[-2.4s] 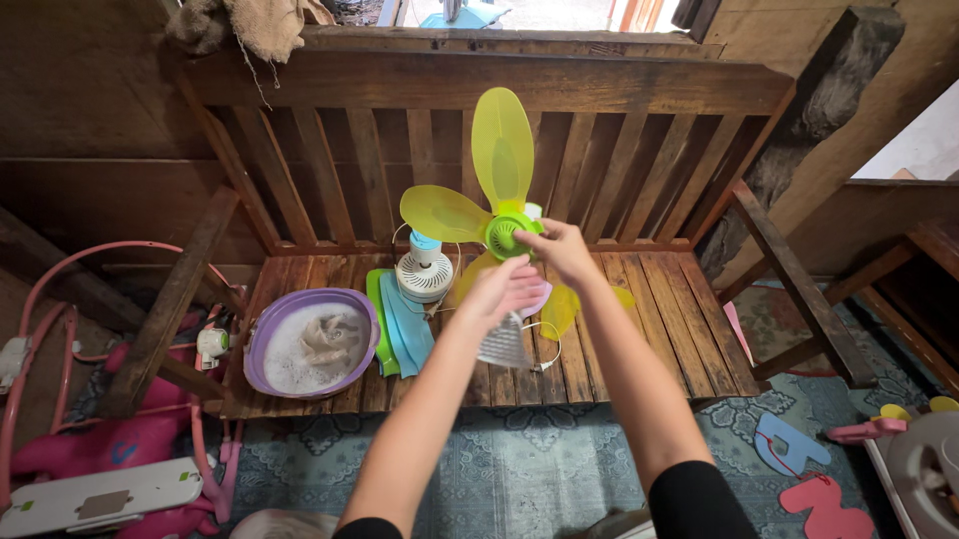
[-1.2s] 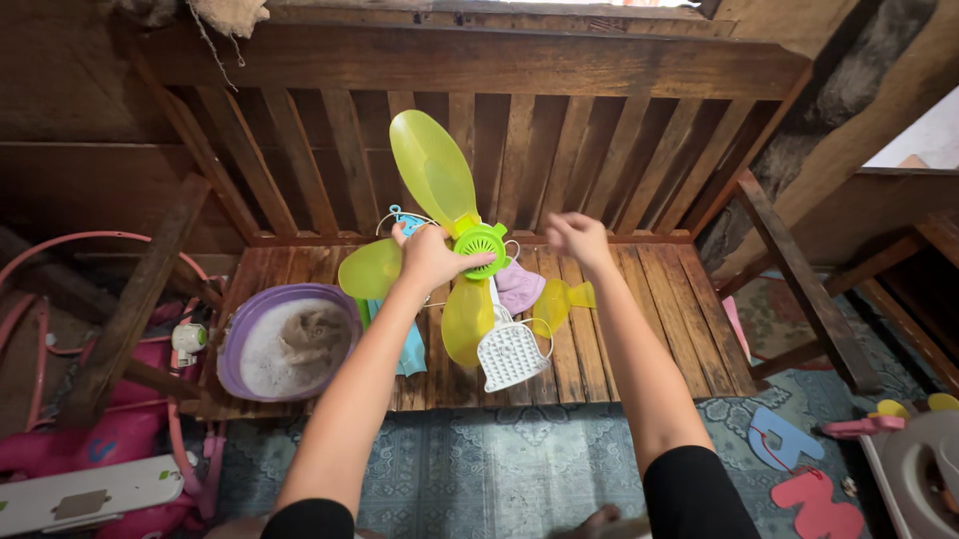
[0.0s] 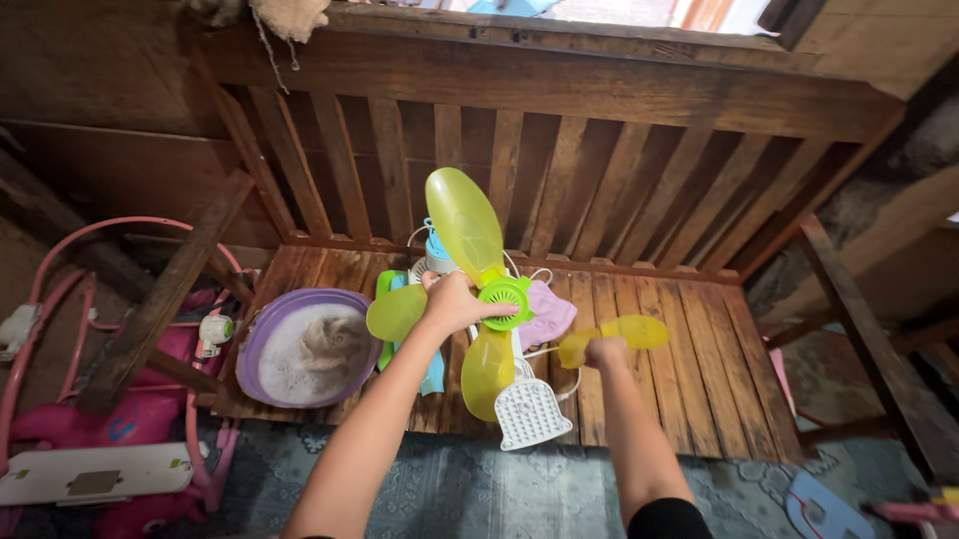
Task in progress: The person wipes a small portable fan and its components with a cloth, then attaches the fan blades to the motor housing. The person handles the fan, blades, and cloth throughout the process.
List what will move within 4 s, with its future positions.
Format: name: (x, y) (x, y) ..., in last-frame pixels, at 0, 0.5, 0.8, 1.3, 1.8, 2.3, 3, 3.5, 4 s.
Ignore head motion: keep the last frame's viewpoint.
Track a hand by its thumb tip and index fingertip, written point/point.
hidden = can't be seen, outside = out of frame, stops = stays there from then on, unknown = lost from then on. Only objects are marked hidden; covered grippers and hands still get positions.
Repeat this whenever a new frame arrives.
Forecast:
green and white portable fan: (503, 302) (516, 313) (516, 313) (514, 315) (515, 312) (505, 319) (483, 282) (469, 283) (490, 269)
translucent yellow fan blade: (578, 349) (605, 245) (590, 251) (584, 247) (573, 240) (552, 240) (436, 196) (383, 235) (422, 204)
left hand: (515, 315)/(494, 294) (526, 323)/(510, 302) (526, 325)/(514, 300) (522, 323)/(511, 301) (523, 319)/(513, 299) (515, 322)/(504, 292) (488, 279)/(469, 282) (458, 282)/(463, 283) (431, 311)/(371, 263)
right hand: (594, 321)/(592, 325) (595, 268)/(595, 251) (583, 266)/(580, 245) (579, 267)/(583, 242) (557, 267)/(568, 253) (539, 271)/(546, 256) (519, 273)/(529, 264) (472, 332)/(476, 243) (492, 302)/(498, 235)

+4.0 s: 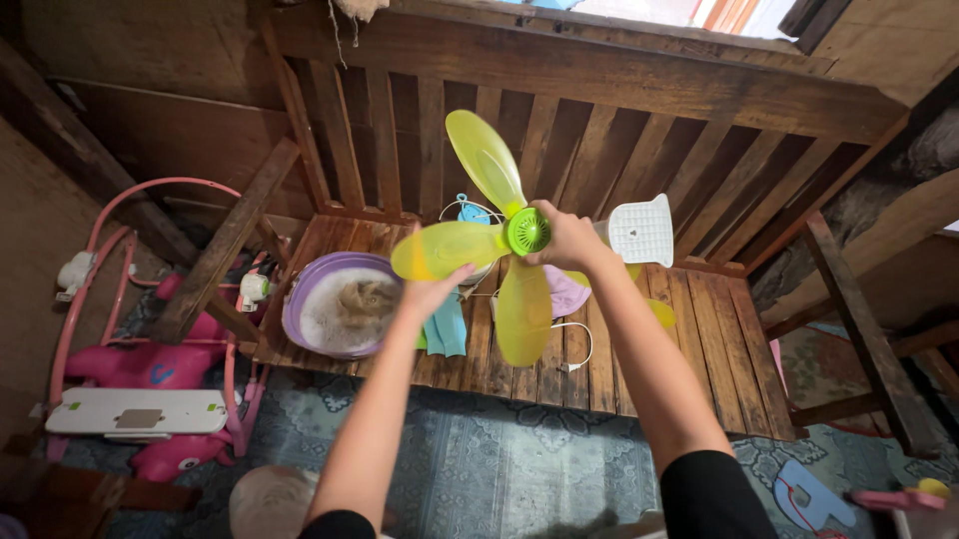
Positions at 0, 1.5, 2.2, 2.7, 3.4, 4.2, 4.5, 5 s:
green and white portable fan: (526, 231) (512, 244) (501, 245) (513, 257) (521, 262) (522, 263) (520, 261) (534, 242)
translucent yellow fan blade: (484, 159) (444, 200) (430, 211) (440, 226) (447, 215) (453, 212) (447, 216) (463, 189)
translucent yellow fan blade: (656, 314) (656, 314) (627, 324) (697, 251) (558, 179) (548, 177) (545, 174) (565, 158)
left hand: (472, 265)/(418, 221) (522, 246)/(509, 235) (508, 249)/(493, 244) (523, 263)/(500, 258) (531, 271)/(503, 257) (530, 272)/(505, 260) (530, 270)/(503, 256) (545, 251)/(517, 242)
right hand: (526, 260)/(534, 201) (652, 250)/(659, 253) (606, 324)/(625, 323) (676, 247)/(685, 244) (554, 208)/(553, 199) (548, 208)/(548, 199) (543, 206)/(542, 195) (559, 221)/(571, 192)

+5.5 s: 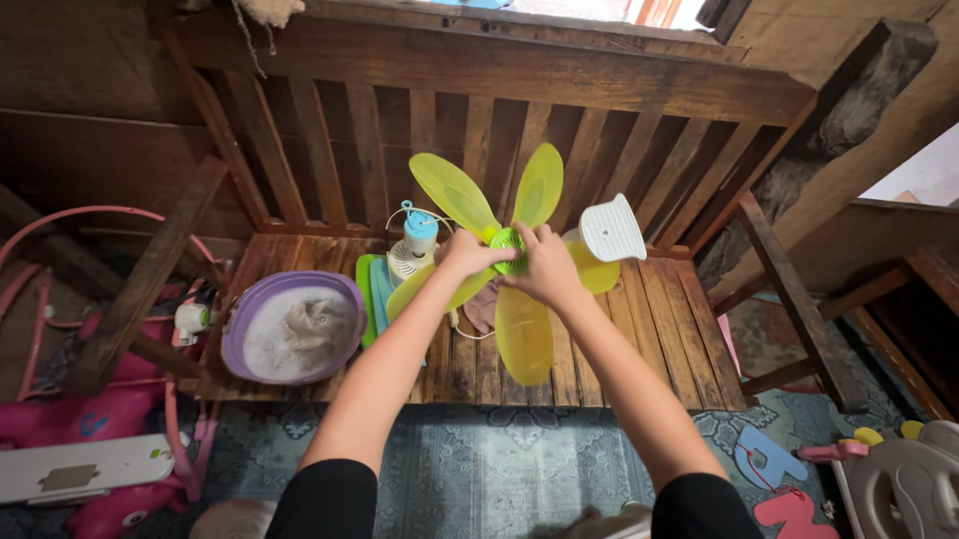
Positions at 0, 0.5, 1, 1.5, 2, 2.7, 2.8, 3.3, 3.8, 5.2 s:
green and white portable fan: (506, 249) (572, 266) (602, 287) (616, 290) (624, 298) (620, 275) stops
translucent yellow fan blade: (453, 193) (551, 214) (590, 247) (591, 253) (584, 259) (583, 248) stops
translucent yellow fan blade: (538, 187) (616, 234) (644, 269) (641, 266) (636, 263) (629, 260) stops
lilac cloth: (482, 308) (482, 308) (482, 308) (482, 308) (482, 308) (494, 278) (487, 277) (487, 260) (457, 288) (479, 343)
light blue fan blade: (385, 295) (385, 295) (385, 295) (385, 295) (385, 295) (385, 295) (396, 292) (383, 275) (459, 251) (479, 308)
light blue fan blade: hidden (383, 307) (383, 307) (383, 307) (383, 307) (383, 307) (383, 307) (392, 363) (390, 405) (446, 491)
left hand: (516, 257)/(492, 246) (541, 268)/(522, 239) (520, 286)/(505, 254) (494, 295)/(481, 268) (456, 296)/(444, 287) (400, 347)/(386, 340) (404, 342)/(397, 341) (383, 290)/(377, 289) (410, 259)/(412, 254) (424, 463)/(419, 466)
right hand: (502, 283)/(516, 222) (559, 276)/(590, 245) (590, 290)/(617, 267) (604, 292)/(624, 266) (595, 261)/(604, 247) (485, 285)/(498, 281) (490, 275)/(502, 272) (512, 253)/(516, 248) (496, 234)/(477, 243) (496, 324)/(506, 324)

